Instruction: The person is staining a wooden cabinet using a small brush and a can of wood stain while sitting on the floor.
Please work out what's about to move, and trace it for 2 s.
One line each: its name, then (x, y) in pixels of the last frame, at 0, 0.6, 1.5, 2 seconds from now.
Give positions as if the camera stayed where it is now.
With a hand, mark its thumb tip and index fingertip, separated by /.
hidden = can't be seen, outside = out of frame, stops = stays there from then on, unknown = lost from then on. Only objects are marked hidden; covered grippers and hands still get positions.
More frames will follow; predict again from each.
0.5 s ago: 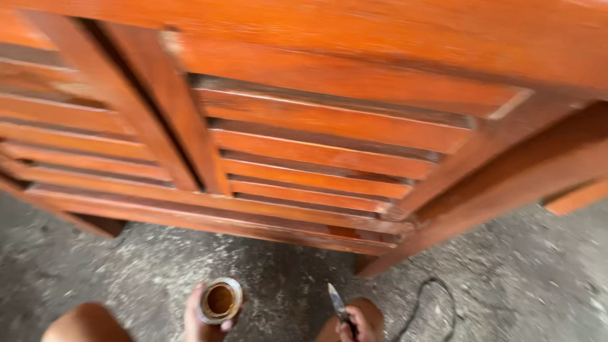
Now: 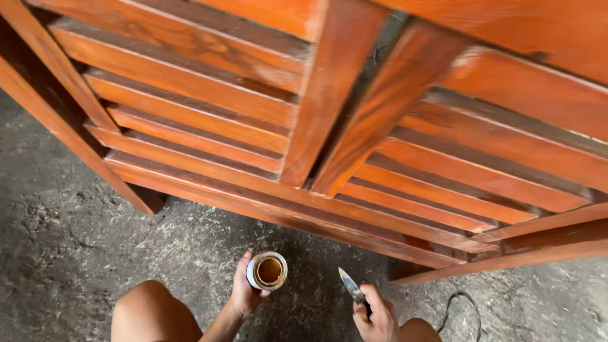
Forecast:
small open can of brown stain: (267, 272) (242, 255) (247, 244) (256, 241)
small knife with dark handle: (354, 290) (285, 203) (277, 247) (285, 274)
left hand: (247, 251)/(271, 255) (227, 238)/(249, 248) (234, 230)/(256, 238) (237, 226)/(258, 228)
right hand: (361, 305)/(357, 293) (295, 224)/(301, 188) (283, 267)/(293, 233) (293, 291)/(288, 275)

